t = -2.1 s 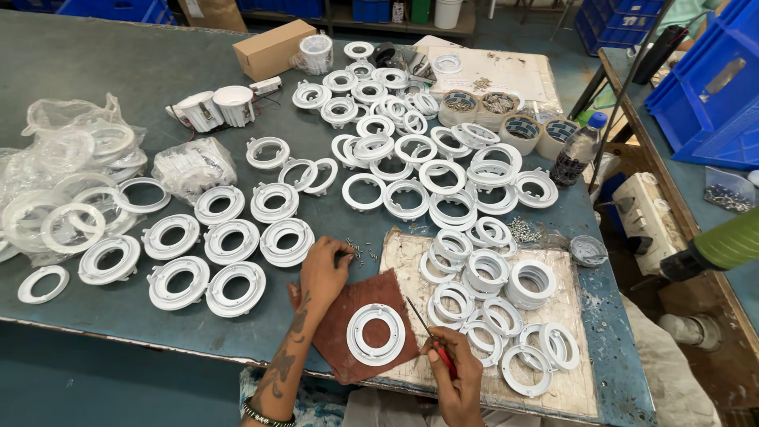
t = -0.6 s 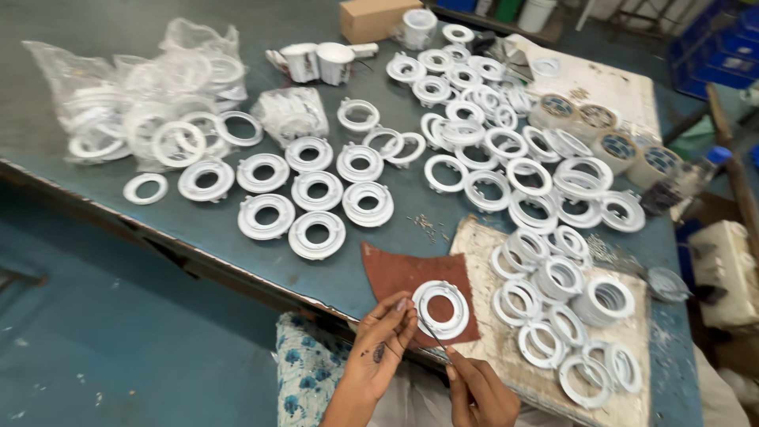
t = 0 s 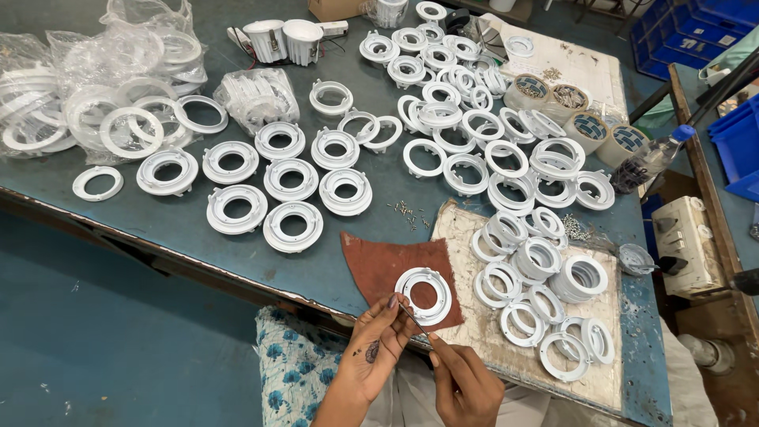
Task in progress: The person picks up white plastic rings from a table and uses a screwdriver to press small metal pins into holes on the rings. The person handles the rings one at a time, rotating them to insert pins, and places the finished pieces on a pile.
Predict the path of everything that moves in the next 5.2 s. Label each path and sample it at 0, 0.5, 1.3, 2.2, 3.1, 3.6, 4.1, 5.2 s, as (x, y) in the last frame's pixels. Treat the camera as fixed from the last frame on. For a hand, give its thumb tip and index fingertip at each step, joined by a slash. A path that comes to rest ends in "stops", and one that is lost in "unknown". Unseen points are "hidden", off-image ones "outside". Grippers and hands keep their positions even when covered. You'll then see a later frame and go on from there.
red-handled screwdriver: (432, 340) (441, 342) (439, 353) (461, 377) (420, 398) hidden hidden (447, 370)
left hand: (392, 301)/(400, 299) (416, 323)/(424, 324) (411, 312)/(417, 316) (439, 336)/(443, 337) (389, 341)/(397, 339) unknown
right hand: (433, 353)/(435, 334) (452, 360)/(450, 341) (444, 368)/(447, 352) (467, 388)/(464, 363) (448, 335)/(446, 318) (442, 333)/(435, 322) (450, 358)/(450, 342) (446, 392)/(443, 356)

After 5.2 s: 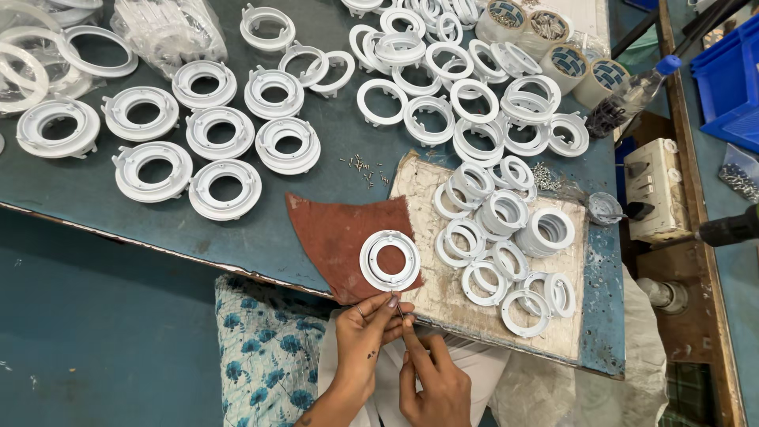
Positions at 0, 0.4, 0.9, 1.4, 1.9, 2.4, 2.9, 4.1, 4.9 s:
white plastic ring assembly: (390, 260) (390, 260) (390, 260) (390, 260) (390, 260) (390, 264) (372, 278) (400, 271) (402, 271)
red-handled screwdriver: (410, 337) (413, 347) (410, 349) (406, 353) (406, 336) hidden hidden (422, 367) (434, 368)
left hand: (391, 300)/(401, 296) (394, 299)/(403, 299) (397, 297)/(405, 299) (395, 295)/(403, 298) (392, 307)/(403, 308) (372, 299)/(385, 275) (361, 303)/(367, 284) (393, 313)/(408, 289) (394, 311)/(409, 293)
right hand: (410, 358)/(406, 323) (411, 356)/(408, 325) (404, 368)/(409, 324) (397, 368)/(407, 319) (403, 355)/(409, 312) (402, 356)/(411, 316) (420, 356)/(425, 323) (428, 375)/(416, 365) (440, 374)/(431, 368)

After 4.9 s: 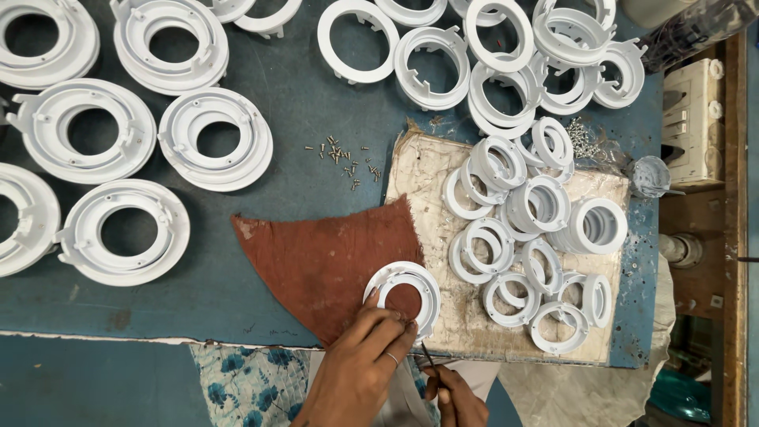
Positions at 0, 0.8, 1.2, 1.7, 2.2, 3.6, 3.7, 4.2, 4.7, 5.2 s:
white plastic ring assembly: (401, 302) (396, 309) (393, 312) (394, 315) (392, 312) (364, 289) (363, 288) (393, 320) stops
red-handled screwdriver: (435, 375) (436, 375) (435, 372) (434, 376) (435, 382) (411, 375) (417, 393) (446, 397) (456, 399) (462, 407)
left hand: (393, 352)/(411, 328) (401, 363)/(406, 340) (401, 367)/(405, 341) (401, 368)/(408, 344) (405, 378)/(403, 343) unknown
right hand: (443, 384)/(431, 372) (437, 384)/(433, 375) (446, 368)/(424, 379) (428, 382)/(424, 374) (442, 372)/(432, 395) (418, 374)/(427, 376) (411, 391)/(431, 392) (439, 405)/(450, 394) (451, 391)/(470, 366) (456, 407)/(469, 398)

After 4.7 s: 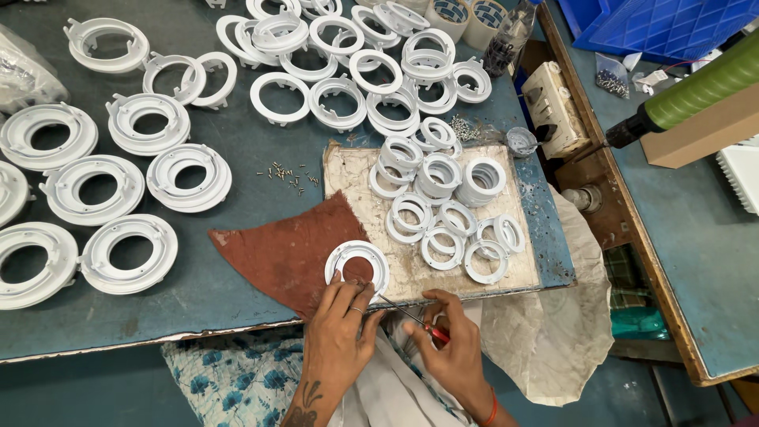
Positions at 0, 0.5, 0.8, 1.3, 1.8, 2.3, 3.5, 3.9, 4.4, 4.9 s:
red-handled screwdriver: (423, 325) (422, 318) (424, 323) (414, 329) (404, 330) (409, 325) (406, 328) (410, 335) (405, 327) (408, 324)
left hand: (379, 314)/(371, 287) (377, 314)/(371, 287) (376, 315)/(370, 287) (379, 313)/(371, 286) (377, 313)/(370, 287) (377, 313)/(371, 286) (374, 314)/(369, 288) (370, 308)/(368, 285) stops
right hand: (417, 320)/(426, 296) (419, 322)/(424, 308) (418, 321)/(421, 308) (411, 332)/(411, 323) (409, 330)/(403, 335) (411, 327)/(407, 331) (404, 331)/(396, 330) (400, 335)/(400, 326) (407, 327)/(396, 324) (400, 329)/(405, 322)

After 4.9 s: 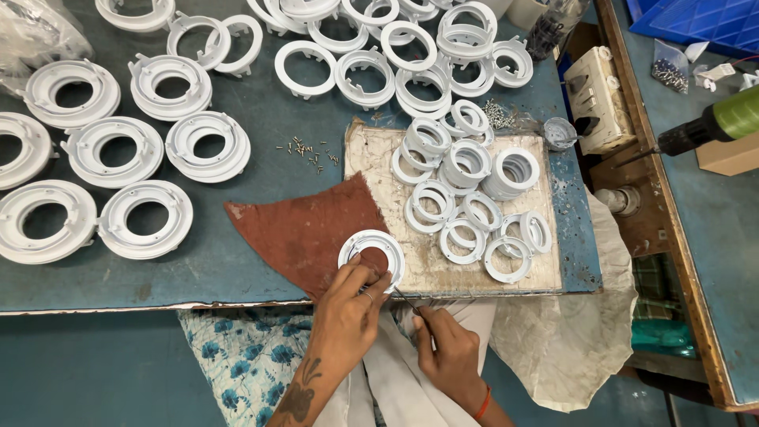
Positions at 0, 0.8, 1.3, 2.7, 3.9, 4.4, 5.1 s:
white plastic ring assembly: (371, 262) (371, 264) (372, 265) (368, 270) (365, 266) (307, 252) (321, 257)
red-handled screwdriver: (423, 318) (421, 315) (420, 326) (460, 317) (446, 307) (447, 315) (436, 305)
left hand: (381, 296)/(390, 275) (378, 298)/(391, 278) (381, 299)/(391, 281) (380, 305)/(362, 221) (365, 304)/(361, 235) (264, 269)/(299, 213) (265, 262)/(324, 232)
right hand: (415, 323)/(420, 315) (418, 325)/(417, 306) (416, 325)/(408, 318) (456, 328)/(457, 297) (446, 316)/(443, 292) (446, 323)/(442, 298) (442, 324)/(438, 299)

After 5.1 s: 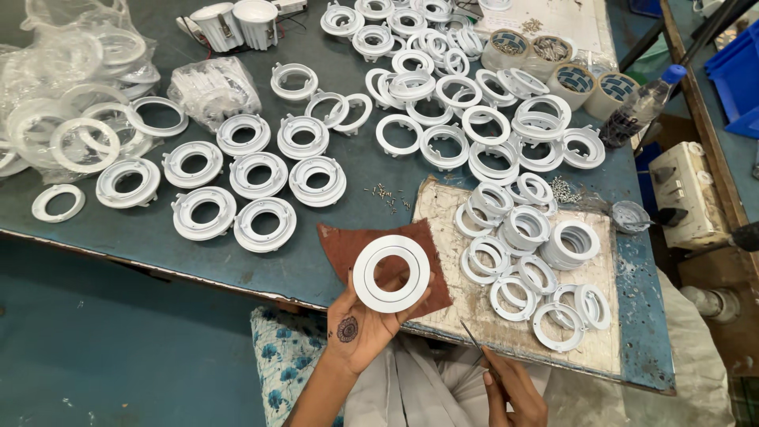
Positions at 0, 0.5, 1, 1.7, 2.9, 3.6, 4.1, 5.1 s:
white plastic ring assembly: (391, 274) (393, 275) (398, 281) (400, 281) (421, 285) stops
red-handled screwdriver: (485, 353) (484, 355) (494, 351) (493, 350) (497, 355) (481, 349) (474, 345) (464, 354)
left hand: (350, 267)/(397, 255) (352, 267)/(400, 256) (359, 272)/(402, 261) (361, 266)/(398, 262) (444, 318)/(431, 238) (428, 318)/(424, 256) (427, 318)/(419, 251) (426, 321)/(418, 244)
right hand: (488, 374)/(488, 347) (488, 373)/(486, 346) (496, 367)/(493, 343) (494, 363)/(490, 339) (493, 363)/(495, 340) (483, 358)/(481, 337) (478, 359)/(475, 337) (465, 362)/(465, 349)

